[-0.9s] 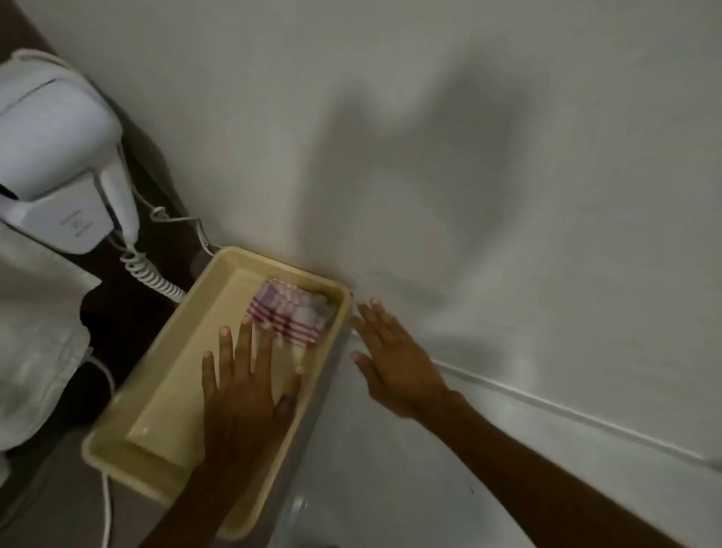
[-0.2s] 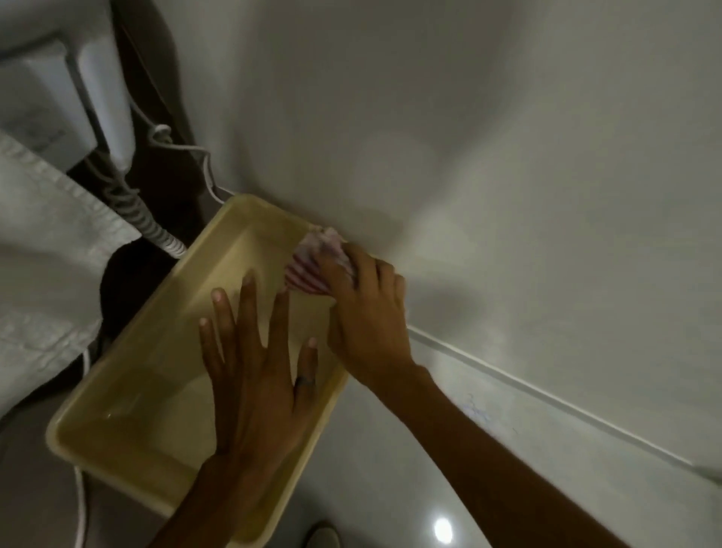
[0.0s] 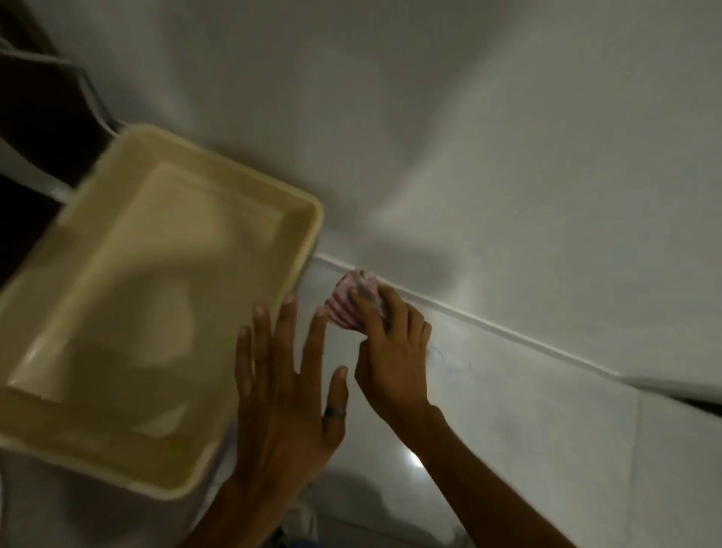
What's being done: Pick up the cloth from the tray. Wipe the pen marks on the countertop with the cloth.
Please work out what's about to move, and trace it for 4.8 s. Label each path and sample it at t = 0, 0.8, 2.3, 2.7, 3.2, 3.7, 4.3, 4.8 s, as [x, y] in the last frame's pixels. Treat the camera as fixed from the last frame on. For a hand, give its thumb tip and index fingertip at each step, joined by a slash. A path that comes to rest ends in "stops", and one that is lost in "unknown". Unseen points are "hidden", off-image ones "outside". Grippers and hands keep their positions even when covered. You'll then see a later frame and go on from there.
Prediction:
red and white checked cloth: [357, 302] [455, 401] [445, 351] [441, 366] [423, 389] [438, 403] [422, 428] [457, 380]
left hand: [340, 363]/[310, 306] [400, 384]/[391, 359] stops
right hand: [373, 346]/[365, 291] [452, 399]/[463, 380] [427, 347]/[433, 325] [423, 364]/[427, 341] [413, 393]/[414, 367] [432, 413]/[425, 390] [409, 442]/[408, 415] [446, 375]/[454, 355]

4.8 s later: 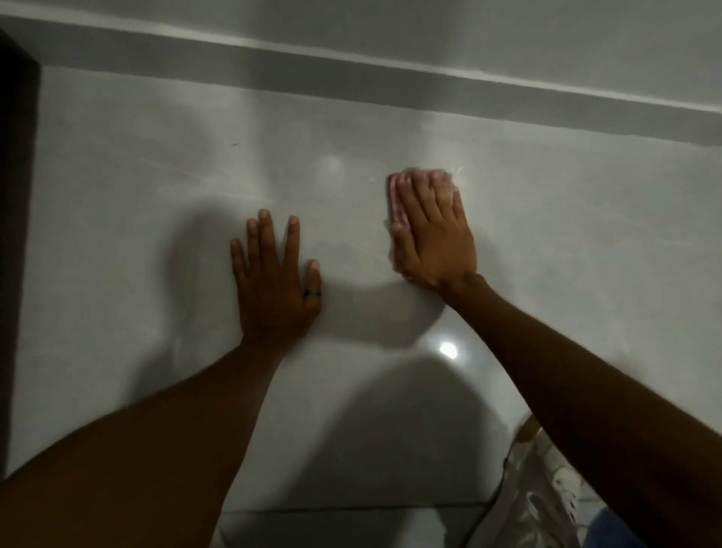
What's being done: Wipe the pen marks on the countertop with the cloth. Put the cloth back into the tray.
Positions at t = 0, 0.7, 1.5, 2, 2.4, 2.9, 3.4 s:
red and white checked cloth: [422, 219] [373, 217] [488, 219] [314, 186] [428, 233] [417, 326] hidden
left hand: [310, 258]/[285, 215] [310, 257]/[284, 213] [312, 258]/[285, 213] [311, 259]/[284, 217] [309, 260]/[286, 218] [373, 259]/[375, 295] unknown
right hand: [401, 218]/[407, 176] [361, 227]/[354, 183] [470, 212]/[484, 176] [301, 201]/[297, 153] [415, 255]/[418, 199] [427, 285]/[401, 301] unknown

